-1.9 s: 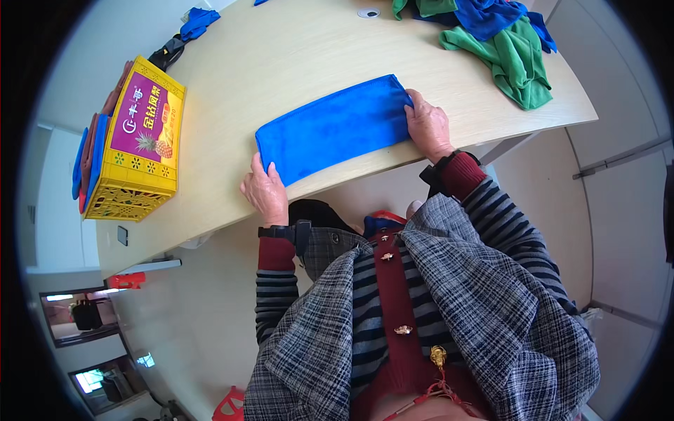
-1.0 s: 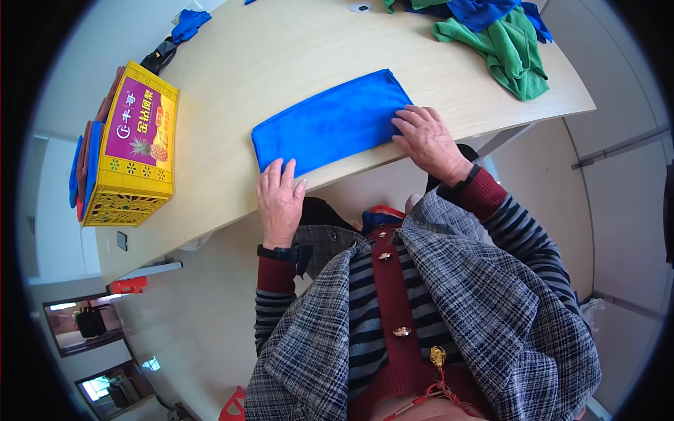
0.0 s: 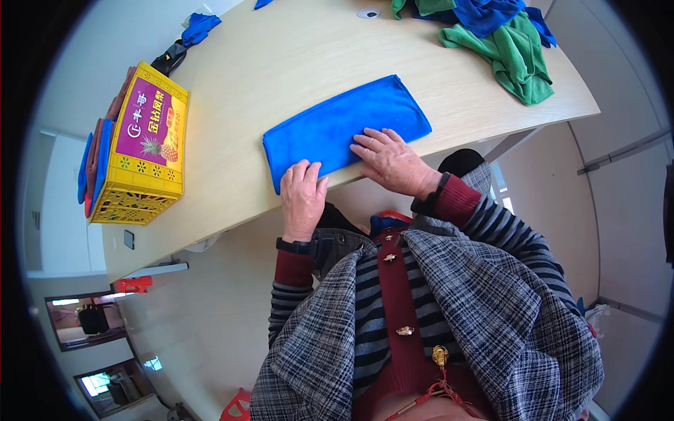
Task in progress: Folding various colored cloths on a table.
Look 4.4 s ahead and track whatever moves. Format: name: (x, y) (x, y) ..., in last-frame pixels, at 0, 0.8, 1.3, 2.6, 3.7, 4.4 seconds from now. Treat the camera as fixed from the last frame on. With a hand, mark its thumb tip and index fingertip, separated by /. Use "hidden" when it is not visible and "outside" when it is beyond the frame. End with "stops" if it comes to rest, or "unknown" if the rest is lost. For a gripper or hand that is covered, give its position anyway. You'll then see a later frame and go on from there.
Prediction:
blue cloth: (342, 126) (347, 132) (324, 93) (351, 126) stops
left hand: (324, 179)/(316, 164) (278, 143)/(273, 138) (238, 140)/(229, 137) (308, 160)/(292, 139) (300, 159)/(291, 141) (270, 173)/(267, 159)
right hand: (366, 169)/(357, 146) (390, 83)/(383, 76) (417, 55)/(414, 48) (384, 126)/(383, 101) (407, 121)/(407, 98) (441, 124)/(446, 111)

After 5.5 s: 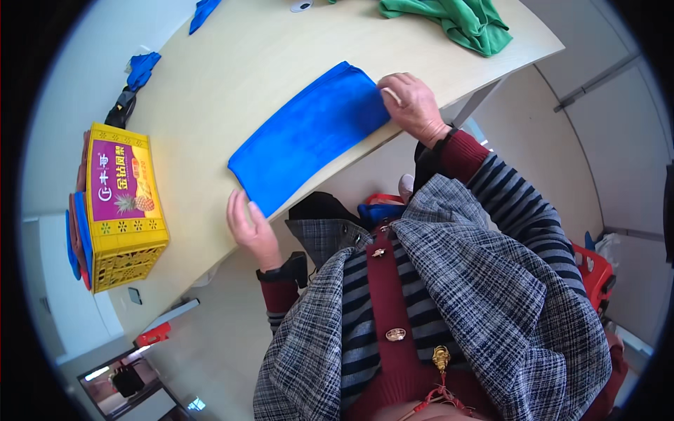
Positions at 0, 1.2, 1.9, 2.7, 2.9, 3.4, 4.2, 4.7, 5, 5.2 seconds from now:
blue cloth: (310, 135) (310, 135) (308, 138) (293, 149) (290, 145) (334, 113) (336, 113) (324, 114) stops
left hand: (247, 206)/(237, 194) (340, 150)/(327, 123) (263, 164)/(240, 169) (240, 146)/(245, 136) (256, 123)/(259, 116) (330, 87)/(327, 91) (301, 127)/(293, 127) (335, 139)/(315, 113) (332, 140)/(310, 117) (333, 141)/(311, 118)
right hand: (385, 100)/(381, 85) (338, 107)/(337, 81) (300, 138)/(296, 108) (294, 147)/(290, 118) (294, 150)/(287, 125) (335, 190)/(322, 168) (343, 185)/(326, 163) (320, 149)/(314, 133) (318, 115)/(316, 90) (319, 110)/(320, 84)

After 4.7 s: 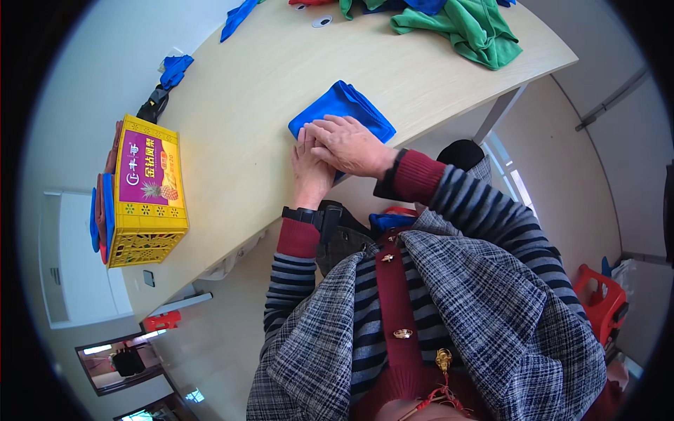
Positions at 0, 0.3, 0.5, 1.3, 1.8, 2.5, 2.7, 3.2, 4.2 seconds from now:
left hand: (339, 149)/(321, 125) (336, 150)/(317, 128) (336, 152)/(317, 130) (330, 143)/(315, 124) (327, 147)/(317, 132) (359, 321)/(328, 263) (345, 303)/(314, 223) (281, 132)/(267, 105) (343, 179)/(335, 156)
right hand: (321, 158)/(318, 143) (323, 127)/(323, 104) (324, 123)/(327, 99) (331, 145)/(327, 120) (329, 148)/(323, 123) unknown

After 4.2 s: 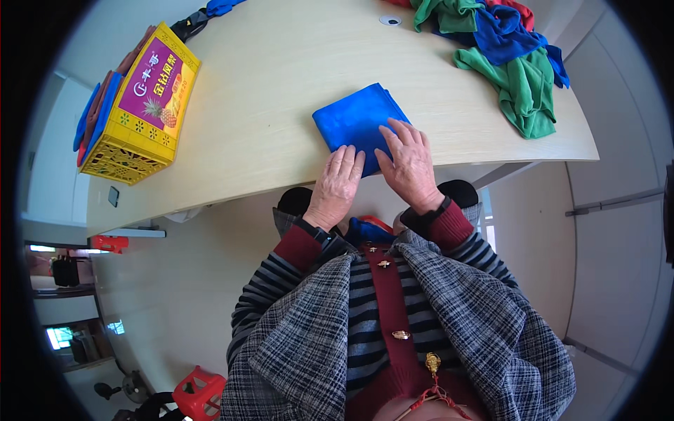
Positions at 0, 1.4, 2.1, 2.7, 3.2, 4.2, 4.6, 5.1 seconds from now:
left hand: (355, 177)/(358, 152) (348, 126)/(338, 106) (342, 123)/(331, 104) (334, 133)/(319, 113) (345, 140)/(332, 118) (337, 139)/(329, 116) stops
right hand: (380, 149)/(383, 126) (343, 140)/(348, 109) (350, 134)/(356, 107) (354, 129)/(358, 103) (347, 125)/(343, 104) (366, 137)/(363, 114) (331, 162)/(334, 131) (346, 164)/(360, 129)

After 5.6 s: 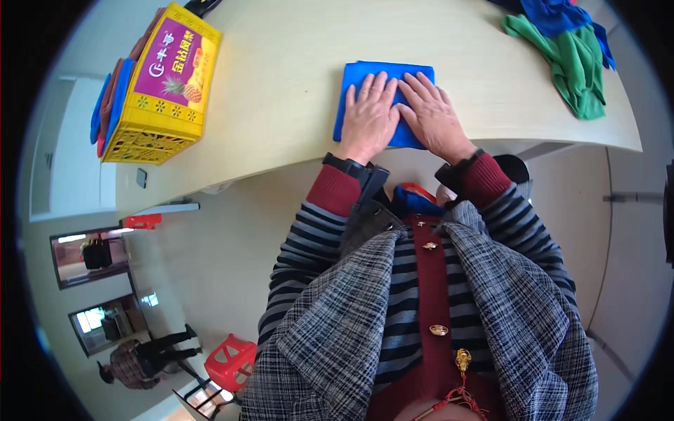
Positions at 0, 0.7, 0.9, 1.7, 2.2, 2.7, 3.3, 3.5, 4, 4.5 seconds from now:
blue cloth: (388, 101) (388, 101) (388, 101) (175, 19) (151, 26) (148, 32) (137, 35) (140, 27) (145, 23) (118, 44)
left hand: (391, 102)/(385, 76) (369, 161)/(355, 144) (366, 167)/(360, 165) (144, 11)/(155, 14) (135, 45)/(131, 48) (128, 44)/(128, 44) (122, 49)/(121, 51) (132, 46)/(125, 49) (146, 30)/(136, 28) (120, 41)/(112, 51)
right hand: (397, 103)/(397, 75) (398, 109)/(399, 83) (385, 118)/(387, 89) (398, 148)/(383, 106) (407, 142)/(395, 114) unknown

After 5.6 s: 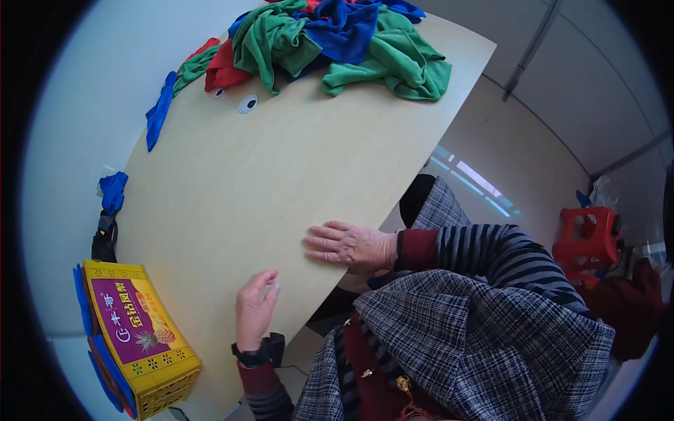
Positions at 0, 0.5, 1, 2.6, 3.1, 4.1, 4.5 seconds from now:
blue cloth: (343, 29) (343, 29) (345, 23) (304, 242) (288, 273) (294, 238) (303, 247)
left hand: (270, 284)/(270, 274) (285, 297)/(283, 293) (288, 293)/(288, 293) (262, 310)/(256, 305) (179, 340)/(182, 333) (278, 327)/(275, 318) (281, 330)/(278, 322)
right hand: (338, 264)/(310, 251) (358, 49)/(358, 50) (345, 44)/(347, 48) (374, 214)/(361, 208) (372, 117)/(363, 107) (384, 222)/(384, 219) (373, 218)/(367, 210)

